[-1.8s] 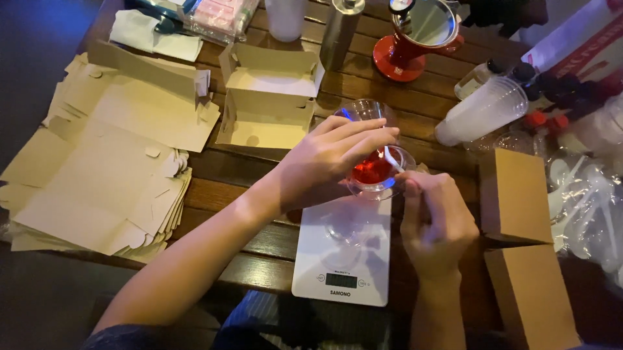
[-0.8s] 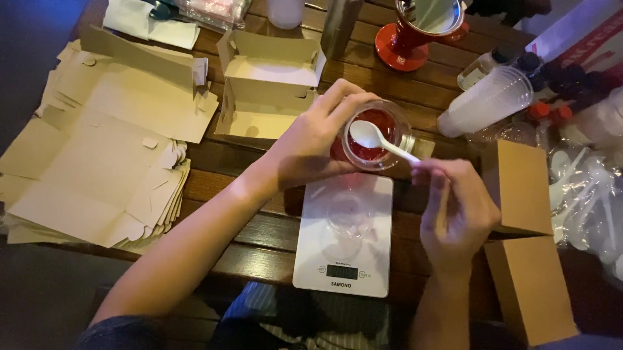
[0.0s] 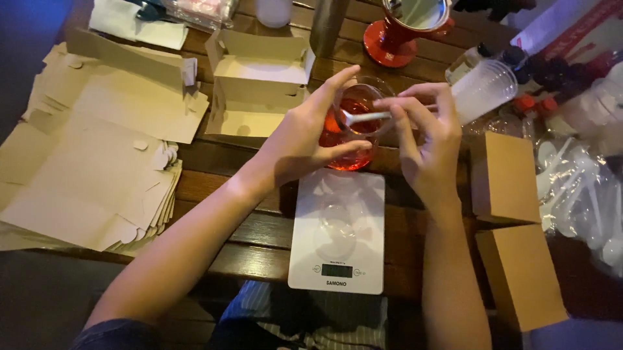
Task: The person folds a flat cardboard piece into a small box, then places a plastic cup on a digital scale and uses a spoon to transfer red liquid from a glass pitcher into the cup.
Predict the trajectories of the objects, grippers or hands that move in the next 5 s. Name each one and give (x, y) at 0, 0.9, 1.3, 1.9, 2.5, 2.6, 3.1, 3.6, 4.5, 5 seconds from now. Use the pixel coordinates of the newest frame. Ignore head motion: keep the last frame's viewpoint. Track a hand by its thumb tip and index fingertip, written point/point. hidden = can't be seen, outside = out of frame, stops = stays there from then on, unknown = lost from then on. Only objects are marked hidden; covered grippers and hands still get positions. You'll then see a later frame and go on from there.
glass pitcher of red liquid: (354, 126) (418, 146) (437, 178) (429, 226) (410, 216) stops
white plastic spoon: (362, 118) (430, 138) (452, 174) (442, 221) (424, 218) (425, 224) (425, 224) (425, 224) (422, 206) (446, 225)
small clear plastic cup: (340, 220) (340, 220) (340, 220) (340, 220) (340, 220) (340, 220) (340, 220) (340, 220) (355, 210) (350, 209)
closed brown cardboard box: (523, 276) (523, 276) (523, 276) (523, 276) (523, 276) (523, 276) (520, 272) (509, 259) (497, 262) (497, 262)
left hand: (369, 148)/(357, 68) (357, 156)/(363, 129) (344, 179)/(334, 169) (343, 183)/(328, 175) (331, 174)/(315, 155) (331, 173)/(315, 155) (342, 138)/(329, 139) (341, 143)/(311, 153) (335, 229)/(367, 195) (336, 226)/(365, 193)
right hand: (396, 103)/(379, 102) (477, 130)/(456, 129) (497, 182)/(478, 175) (496, 239)/(478, 229) (465, 244)/(470, 211) (478, 259)/(500, 216) (495, 273)/(519, 254) (514, 262)/(529, 240) (453, 224)/(429, 218) (530, 241)/(502, 241)

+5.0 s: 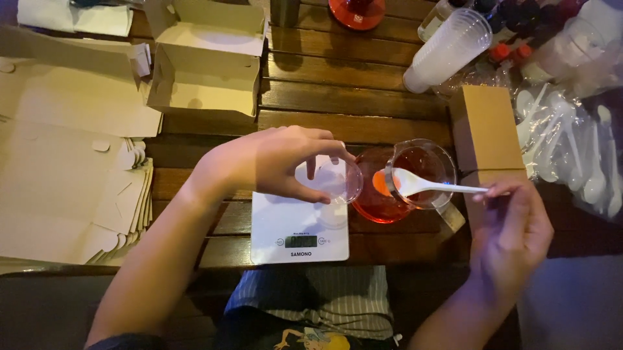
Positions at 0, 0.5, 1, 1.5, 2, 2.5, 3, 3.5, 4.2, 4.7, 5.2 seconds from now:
white plastic spoon: (438, 187) (457, 189) (419, 187) (410, 186) (439, 184) (427, 177) (406, 174) (440, 187) (431, 184) (412, 182) (398, 187)
left hand: (328, 203)/(353, 165) (323, 204)/(345, 165) (323, 204)/(345, 163) (321, 202)/(346, 165) (321, 203)/(345, 164) (320, 202)/(347, 164) (322, 201)/(344, 164) (321, 203)/(348, 163) (322, 204)/(349, 166) (323, 201)/(347, 167) (320, 202)/(340, 164)
right hand: (522, 191)/(495, 194) (557, 205)/(530, 206) (517, 210)/(489, 212) (498, 219)/(469, 211) (537, 230)/(504, 220) (483, 190)/(461, 193) (439, 187)/(420, 185) (530, 191)/(504, 195) (525, 208)/(504, 209) (499, 213)/(475, 203) (479, 225)/(454, 207)

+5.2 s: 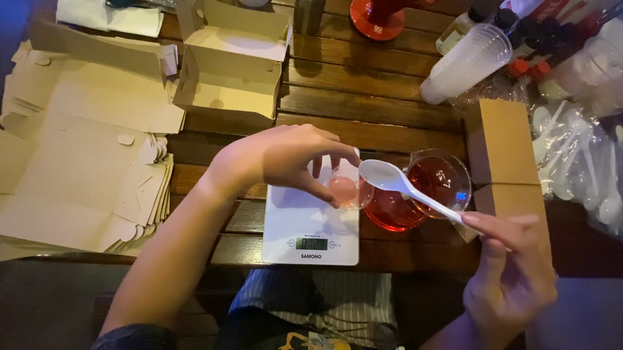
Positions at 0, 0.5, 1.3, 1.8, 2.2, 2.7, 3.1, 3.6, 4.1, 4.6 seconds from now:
white plastic spoon: (414, 194) (484, 198) (423, 185) (448, 201) (474, 200) (424, 199) (418, 199) (485, 200) (417, 188) (464, 202)
right hand: (495, 236)/(470, 217) (601, 258)/(554, 236) (463, 195)/(441, 201) (545, 209)/(513, 213) (568, 222)/(540, 222) (517, 228)/(492, 224) (502, 240)/(474, 226) (595, 256)/(558, 240) (450, 200)/(435, 192) (558, 215)/(526, 215)

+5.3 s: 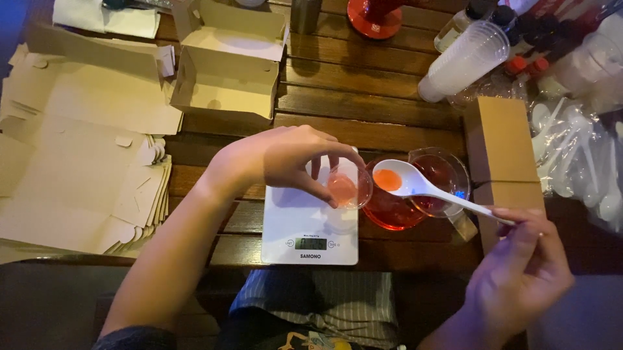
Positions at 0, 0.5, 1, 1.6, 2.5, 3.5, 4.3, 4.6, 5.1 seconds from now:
white plastic spoon: (434, 192) (422, 191) (471, 199) (421, 201) (448, 197) (469, 192) (415, 190) (431, 200) (478, 196)
right hand: (533, 219)/(505, 217) (515, 234)/(487, 220) (571, 240)/(535, 228) (487, 200)/(460, 203) (555, 229)/(524, 229) (575, 258)/(535, 243) (454, 196)/(431, 196) (516, 202)/(485, 207) (587, 221)/(551, 220)

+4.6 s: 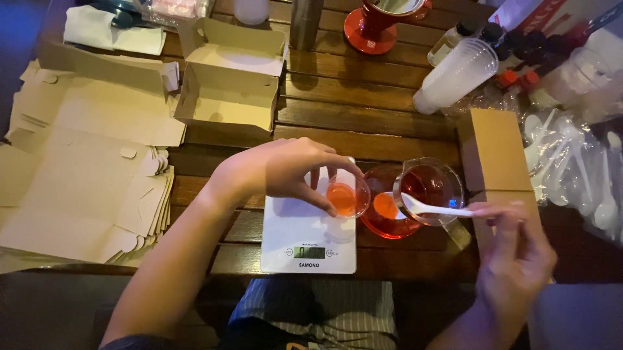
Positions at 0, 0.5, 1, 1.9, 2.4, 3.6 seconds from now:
white plastic spoon: (426, 208) (472, 204) (425, 202) (481, 207) (432, 191) (463, 204)
right hand: (507, 209)/(478, 214) (576, 228)/(542, 226) (523, 232)/(496, 227) (593, 284)/(551, 264) (474, 208)/(459, 207) (567, 227)/(534, 229)

